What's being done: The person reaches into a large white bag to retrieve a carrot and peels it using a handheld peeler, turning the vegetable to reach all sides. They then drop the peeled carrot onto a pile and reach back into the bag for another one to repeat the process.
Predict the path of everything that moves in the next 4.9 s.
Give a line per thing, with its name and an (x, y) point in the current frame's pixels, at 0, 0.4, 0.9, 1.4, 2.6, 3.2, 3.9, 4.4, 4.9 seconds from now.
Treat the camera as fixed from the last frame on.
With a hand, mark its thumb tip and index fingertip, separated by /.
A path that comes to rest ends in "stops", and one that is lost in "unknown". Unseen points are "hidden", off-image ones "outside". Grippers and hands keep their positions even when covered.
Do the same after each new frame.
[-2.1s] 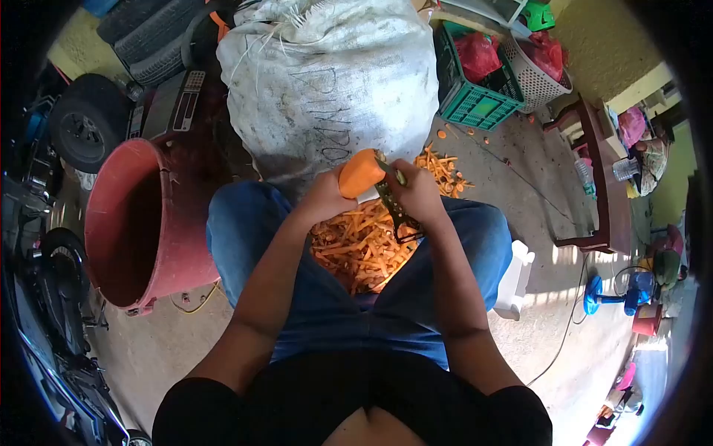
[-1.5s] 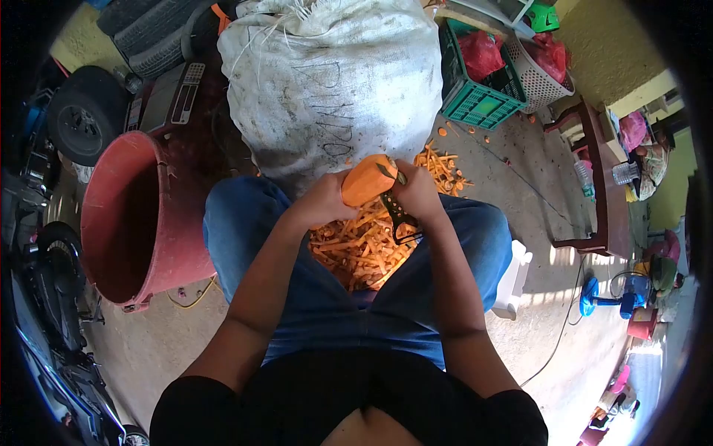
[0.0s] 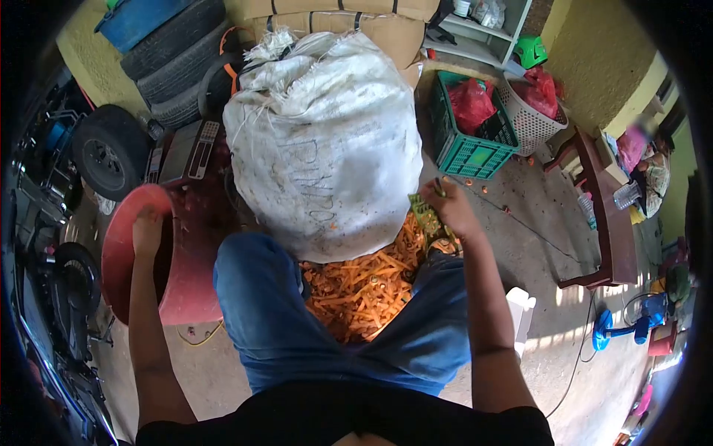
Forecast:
large orange carrot: hidden hidden hidden hidden hidden hidden (297, 66) (300, 132) (353, 204)
green handheld peeler: (428, 221) (426, 206) (425, 178) (425, 173) (426, 175) (439, 178) (440, 179) (434, 183) (437, 194)
small green-handled knife: (438, 185) (443, 183) (440, 161) (441, 157) (441, 158) (454, 162) (456, 161) (461, 165) (466, 170)
left hand: (156, 215)/(154, 207) (263, 77)/(266, 67) (318, 90)/(322, 93) (346, 88)/(347, 91) (306, 98)/(296, 78) (305, 106)/(303, 109) (297, 67)/(302, 57) (277, 126)/(306, 118) (336, 185)/(369, 193)
right hand: (423, 189)/(424, 196) (434, 180)/(433, 182) (433, 156)/(434, 162) (434, 151)/(435, 157) (434, 153)/(436, 158) (448, 157)/(449, 161) (448, 156)/(449, 159) (441, 161)/(442, 164) (448, 172)/(449, 180)

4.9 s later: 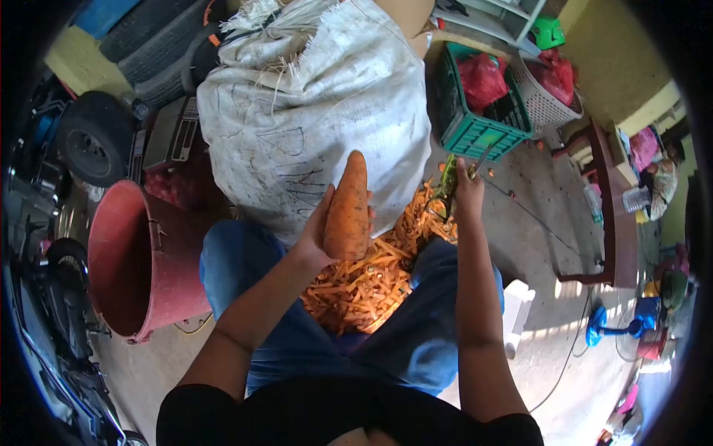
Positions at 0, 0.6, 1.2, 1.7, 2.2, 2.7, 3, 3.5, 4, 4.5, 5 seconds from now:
large orange carrot: (349, 212) (341, 252) (335, 281) (344, 290) (336, 253) (334, 254) (343, 302) (343, 269) (333, 265) (331, 260) (332, 252)
green handheld peeler: (446, 186) (356, 255) (438, 216) (388, 225) (384, 235) (342, 253) (437, 214) (338, 254) (403, 230) (340, 254) (396, 229)
small green-handled knife: (480, 162) (411, 228) (479, 210) (425, 216) (437, 216) (378, 234) (476, 207) (369, 231) (450, 216) (372, 233) (444, 216)
left hand: (328, 188)/(369, 197) (345, 226)/(372, 224) (339, 251)/(357, 262) (353, 254)/(368, 265) (332, 219)/(353, 227) (339, 229)/(357, 239) (353, 273)/(364, 283) (339, 238)/(350, 249) (338, 233)/(357, 245) (336, 227)/(353, 239) (332, 222)/(348, 234)
right hand: (460, 163)/(460, 171) (381, 221)/(374, 225) (462, 197)/(450, 206) (407, 202)/(407, 205) (412, 208)/(402, 210) (363, 220)/(365, 222) (459, 194)/(454, 201) (354, 221)/(357, 222) (429, 203)/(421, 207) (359, 224)/(360, 227) (425, 205)/(416, 208)

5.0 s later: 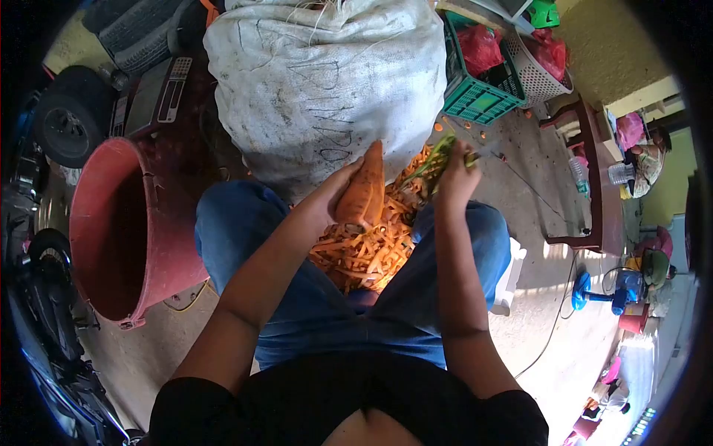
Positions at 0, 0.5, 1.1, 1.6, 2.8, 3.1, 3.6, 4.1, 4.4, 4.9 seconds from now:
large orange carrot: (363, 191) (376, 228) (361, 185) (383, 223) (360, 201) (380, 231) (372, 200) (371, 219) (375, 205) (364, 187)
green handheld peeler: (431, 165) (429, 160) (381, 185) (468, 161) (373, 187) (443, 153) (428, 165) (400, 170) (459, 155) (388, 179)
small green-handled knife: (477, 154) (464, 152) (428, 158) (512, 157) (411, 160) (480, 149) (472, 152) (436, 156) (503, 151) (434, 153)
left hand: (365, 158)/(380, 171) (384, 186)/(392, 202) (363, 155)/(384, 165) (389, 191)/(401, 202) (361, 163)/(379, 173) (386, 203)/(393, 215) (375, 168)/(387, 180) (379, 181)/(390, 192) (374, 175)/(389, 190) (361, 163)/(376, 171)
right hand: (460, 143)/(449, 147) (457, 139)/(450, 149) (405, 152)/(399, 157) (496, 146)/(485, 149) (395, 153)/(394, 157) (473, 136)/(467, 141) (458, 140)/(448, 143) (427, 141)/(424, 148) (488, 142)/(477, 146) (412, 149)/(407, 153)

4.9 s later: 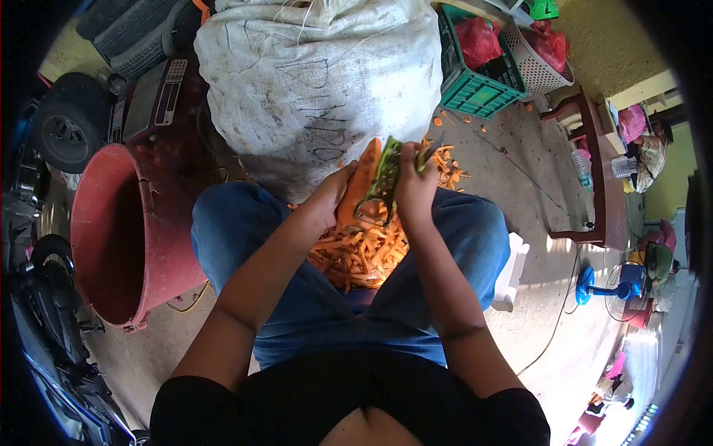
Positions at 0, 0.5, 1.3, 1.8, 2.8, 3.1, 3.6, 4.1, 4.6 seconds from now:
large orange carrot: (359, 186) (371, 224) (362, 185) (361, 188) (370, 203) (362, 191) (365, 191) (371, 190) (369, 172)
green handheld peeler: (382, 178) (406, 156) (393, 169) (386, 176) (449, 154) (436, 153) (433, 159) (438, 158) (404, 186)
small green-handled knife: (429, 151) (439, 145) (429, 143) (430, 144) (492, 147) (472, 148) (472, 145) (475, 146) (408, 146)
left hand: (355, 162)/(371, 170) (375, 191)/(384, 207) (362, 160)/(378, 168) (364, 160)/(379, 168) (369, 174)/(383, 187) (362, 162)/(378, 176) (371, 168)/(377, 176) (381, 175)/(386, 171) (379, 185)/(377, 158)
right hand: (406, 146)/(401, 150) (430, 133)/(429, 138) (412, 136)/(411, 141) (405, 142)/(397, 148) (476, 139)/(465, 143) (463, 134)/(451, 137) (456, 133)/(447, 137) (462, 134)/(452, 136) (405, 152)/(410, 150)

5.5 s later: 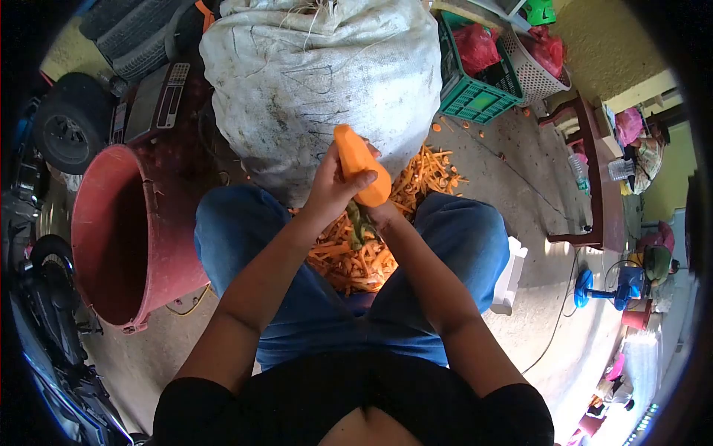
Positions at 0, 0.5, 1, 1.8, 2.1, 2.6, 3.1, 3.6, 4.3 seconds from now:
large orange carrot: (362, 167) (372, 161) (371, 161) (375, 181) (379, 179) (383, 174) (361, 153) (376, 161) (381, 173)
green handheld peeler: (358, 223) (398, 200) (401, 190) (401, 161) (410, 159) (449, 151) (430, 175) (405, 197) (409, 211)
small green-handled knife: (419, 143) (425, 140) (422, 155) (435, 156) (445, 154) (492, 141) (461, 146) (401, 168) (409, 169)
left hand: (374, 173)/(363, 143) (342, 167)/(346, 151) (370, 193)/(366, 159) (369, 210)/(360, 186) (373, 211)/(362, 186) (372, 205)/(365, 174) (372, 190)/(374, 163) (372, 195)/(377, 160) (373, 207)/(379, 175)
right hand: (353, 177)/(348, 157) (400, 155)/(395, 151) (408, 151)/(409, 152) (420, 141)/(428, 143) (431, 140)/(439, 142) (470, 132)/(471, 133) (439, 144)/(439, 143) (404, 177)/(409, 162) (404, 175)/(407, 162)

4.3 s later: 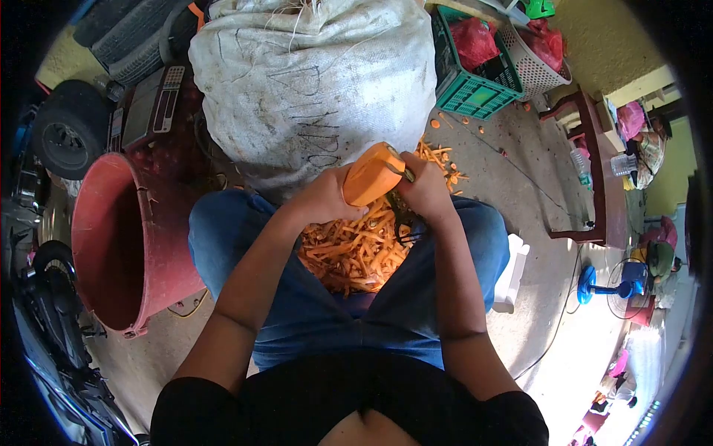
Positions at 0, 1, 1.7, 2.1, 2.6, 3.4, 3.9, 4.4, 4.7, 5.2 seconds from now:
large orange carrot: (372, 175) (362, 193) (136, 257) hidden hidden hidden hidden hidden hidden hidden
large orange carrot: hidden hidden hidden hidden hidden hidden (309, 79) (360, 201) (356, 201) (352, 200)
green handheld peeler: (402, 214) (373, 239) (399, 219) (407, 197) (413, 181) (413, 175) (408, 172) (435, 167) (409, 165) (381, 169)
small green-handled knife: (401, 171) hidden (398, 183) (390, 170) (398, 148) (397, 141) (409, 147) (477, 146) (459, 140) (429, 136)
left hand: (365, 211)/(370, 177) (357, 240)/(363, 193) (115, 241)/(113, 253) (177, 34)/(180, 26) (322, 10)/(321, 12) (297, 3)/(294, 0) (294, 35)/(331, 37) (356, 168)/(377, 181) (346, 171)/(368, 184) (340, 173)/(358, 181)
right hand: (397, 177)/(399, 163) (348, 209)/(337, 194) (389, 189)/(394, 185) (397, 172)/(400, 171) (409, 159)/(409, 156) (407, 152)/(409, 152) (407, 149)/(409, 153) (458, 136)/(438, 134) (434, 133)/(426, 139) (405, 134)/(394, 141)

